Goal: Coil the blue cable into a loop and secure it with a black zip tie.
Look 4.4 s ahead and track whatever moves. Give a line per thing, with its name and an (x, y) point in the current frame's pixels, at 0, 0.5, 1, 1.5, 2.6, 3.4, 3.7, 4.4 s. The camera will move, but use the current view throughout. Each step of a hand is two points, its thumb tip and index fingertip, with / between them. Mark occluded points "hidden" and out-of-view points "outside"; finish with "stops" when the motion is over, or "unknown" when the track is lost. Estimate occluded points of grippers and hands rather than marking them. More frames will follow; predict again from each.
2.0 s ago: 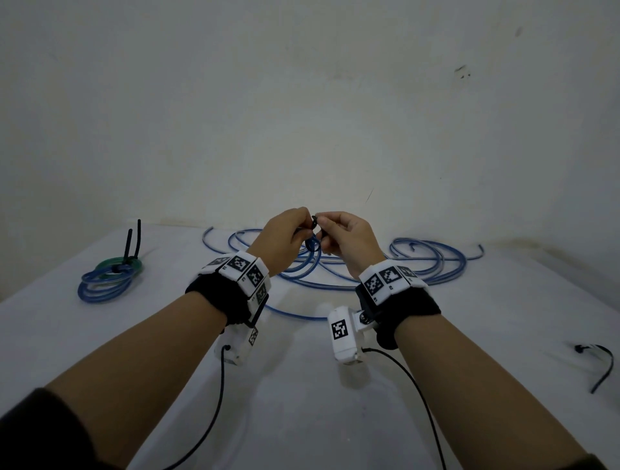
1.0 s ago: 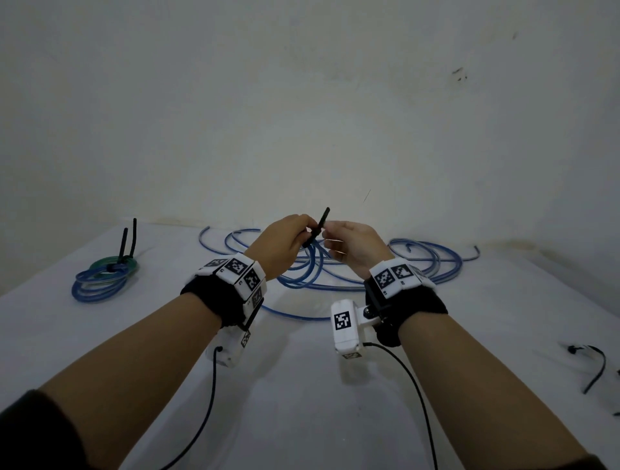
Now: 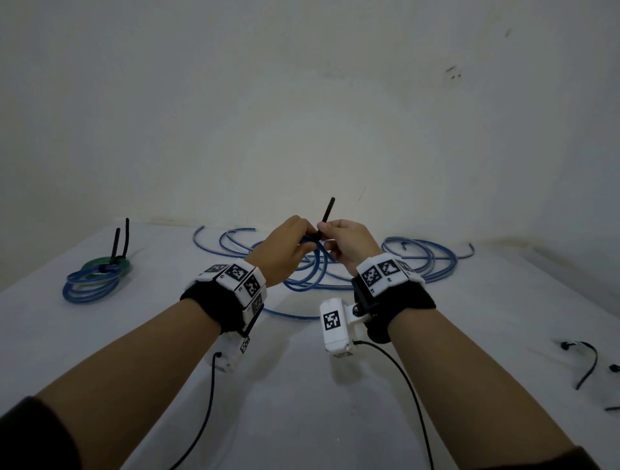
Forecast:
blue cable: (306, 267) (298, 270) (260, 251) (163, 253) (71, 295) stops
black zip tie: (325, 218) (319, 222) (248, 201) (174, 205) (88, 245) stops
blue cable: (409, 254) (409, 254) (409, 254) (409, 254) (409, 254) (308, 246) (303, 224) (317, 197)
left hand: (311, 240)/(313, 236) (307, 242)/(306, 242) (244, 224)/(258, 220) (153, 224)/(158, 223) (201, 220)/(198, 225) (258, 253)/(260, 256) (274, 231)/(280, 234) (247, 196)/(261, 206)
right hand: (319, 225)/(320, 231) (313, 225)/(315, 235) (252, 227)/(259, 226) (168, 235)/(173, 234) (212, 269)/(223, 273) (308, 243)/(306, 241) (309, 222)/(304, 223) (336, 228)/(337, 223)

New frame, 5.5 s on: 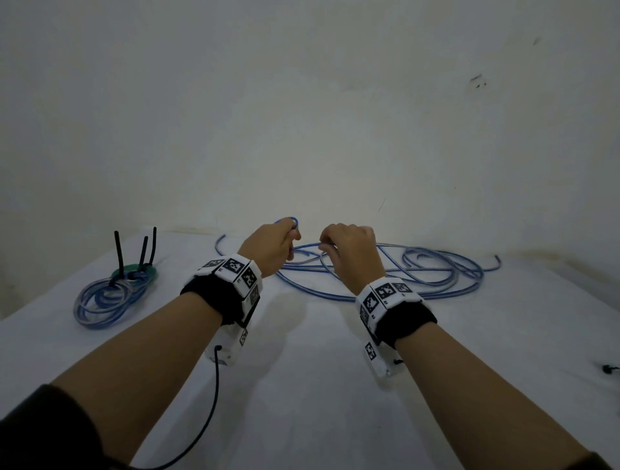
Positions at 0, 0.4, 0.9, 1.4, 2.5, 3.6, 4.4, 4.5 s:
blue cable: (310, 245) (315, 246) (310, 252) (317, 226) (288, 197) (313, 232) (297, 221) (298, 220)
left hand: (293, 226)/(296, 239) (313, 236)/(310, 259) (311, 222)/(315, 248) (288, 207)/(292, 225) (253, 189)/(261, 195) (308, 229)/(307, 245) (274, 203)/(281, 217) (276, 207)/(281, 216)
right hand: (321, 245)/(323, 245) (319, 238)/(318, 244) (318, 225)/(316, 237) (361, 240)/(360, 243) (343, 247)/(335, 246) (320, 228)/(321, 229) (330, 248)/(323, 236) (336, 244)/(328, 243)

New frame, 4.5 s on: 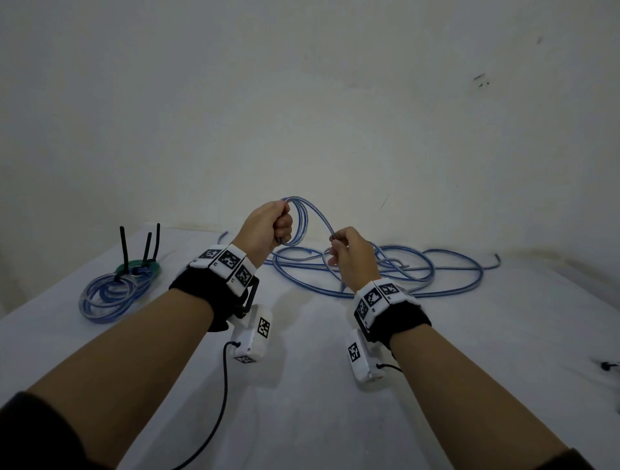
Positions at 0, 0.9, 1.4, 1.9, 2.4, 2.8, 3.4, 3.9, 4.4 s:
blue cable: (302, 216) (287, 195) (290, 216) (315, 251) (307, 260) (305, 237) (288, 214) (302, 224) (349, 247)
left hand: (280, 204)/(286, 212) (279, 192)/(285, 198) (303, 226)/(301, 233) (310, 239)/(302, 258) (310, 228)/(310, 261) (292, 206)/(292, 228) (275, 195)/(284, 203) (290, 195)/(307, 212) (350, 211)/(352, 239)
right hand: (339, 241)/(331, 239) (348, 253)/(339, 253) (313, 256)/(312, 254) (316, 253)/(323, 256) (317, 240)/(310, 244) (337, 247)/(334, 252) (323, 265)/(308, 258) (306, 254)/(304, 263) (362, 220)/(356, 215)

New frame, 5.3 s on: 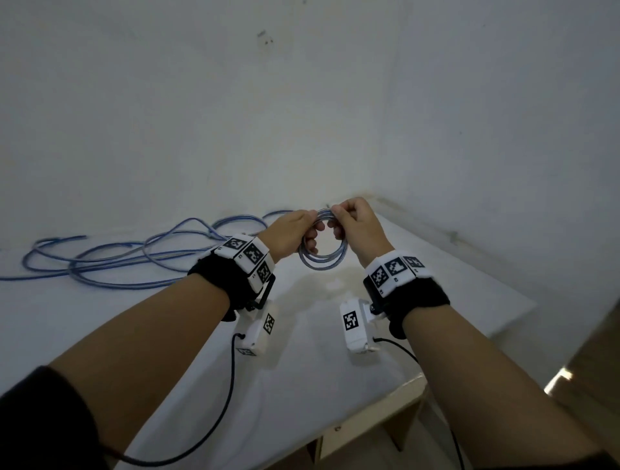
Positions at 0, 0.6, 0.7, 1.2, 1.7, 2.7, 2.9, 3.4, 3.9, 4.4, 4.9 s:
blue cable: (323, 241) (362, 260) (360, 260) (303, 247) (206, 236) (62, 258) (49, 258) (45, 261) (46, 262) (59, 277) (80, 279)
black zip tie: (409, 299) (419, 305) (414, 304) (360, 236) (198, 213) outside outside outside outside (33, 232) (42, 222)
left hand: (314, 209)/(322, 229) (359, 231)/(362, 248) (357, 230)/(360, 248) (297, 215)/(303, 235) (189, 203)/(197, 224) (54, 205)/(57, 214) (42, 205)/(44, 207) (43, 206)/(42, 210) (47, 214)/(54, 217) (68, 228)/(76, 233) (77, 227)/(91, 230)
right hand: (336, 205)/(338, 212) (429, 310)/(421, 303) (429, 303)/(423, 302) (359, 226)/(360, 229) (230, 206)/(228, 209) (74, 210)/(71, 214) (60, 210)/(61, 224) (59, 215)/(56, 228) (65, 209)/(65, 218) (122, 207)/(114, 210) (94, 214)/(95, 222)

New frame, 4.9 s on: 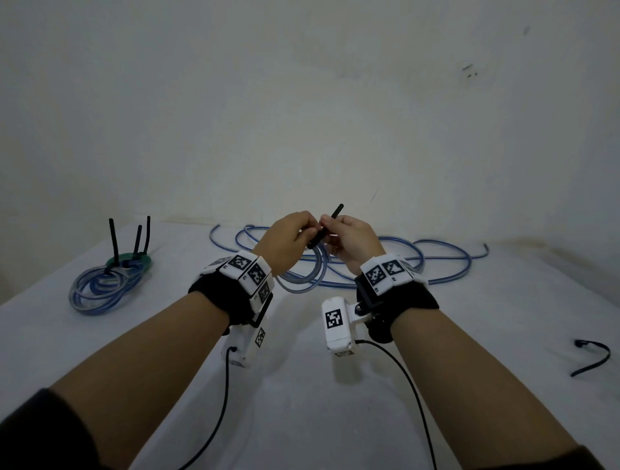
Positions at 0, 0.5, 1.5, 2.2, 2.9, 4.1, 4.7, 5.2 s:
blue cable: (302, 268) (314, 268) (314, 271) (220, 254) (67, 281) (72, 307) stops
black zip tie: (326, 225) (338, 222) (333, 221) (218, 197) (110, 227) (93, 250) stops
blue cable: (335, 285) (335, 285) (335, 285) (335, 285) (335, 285) (335, 285) (332, 277) (328, 261)
left hand: (310, 227)/(317, 232) (321, 230)/(324, 234) (322, 235)/(321, 236) (207, 220)/(226, 218) (65, 260)/(66, 257) (295, 233)/(296, 233) (307, 272)/(309, 265) (292, 263)/(294, 261)
right hand: (322, 219)/(323, 226) (334, 213)/(335, 222) (324, 219)/(327, 229) (219, 229)/(220, 231) (90, 272)/(97, 264) (333, 277)/(336, 267) (349, 284)/(347, 284) (352, 268)/(350, 270)

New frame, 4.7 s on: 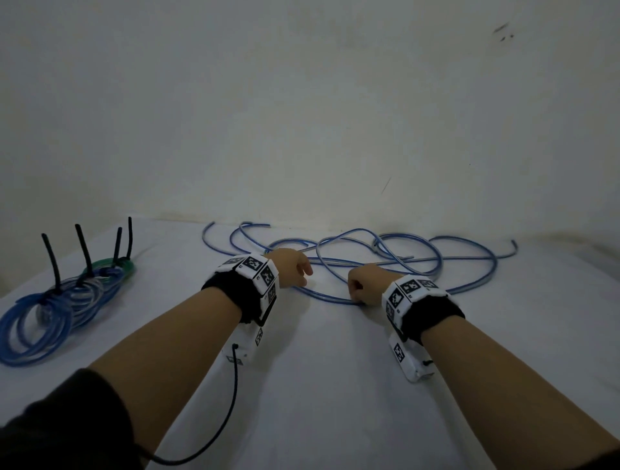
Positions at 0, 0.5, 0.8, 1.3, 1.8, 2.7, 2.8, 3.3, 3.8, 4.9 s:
blue cable: (329, 298) (323, 279) (324, 269) (315, 220) (310, 208) (281, 215) (277, 217) (300, 242) (291, 212) (252, 197)
left hand: (305, 281)/(309, 272) (288, 270)/(292, 266) (294, 255)/(296, 255) (271, 242)/(277, 244) (291, 238)/(293, 248) (290, 204)/(300, 209) (291, 212)/(297, 220) (299, 223)/(303, 256) (268, 192)/(269, 211) (221, 167)/(238, 168)
right hand: (355, 294)/(352, 293) (358, 275)/(356, 278) (349, 276)/(346, 270) (353, 219)/(348, 223) (354, 204)/(345, 203) (316, 255)/(303, 244) (308, 256)/(300, 248) (322, 227)/(312, 230) (338, 239)/(344, 234) (313, 249)/(308, 239)

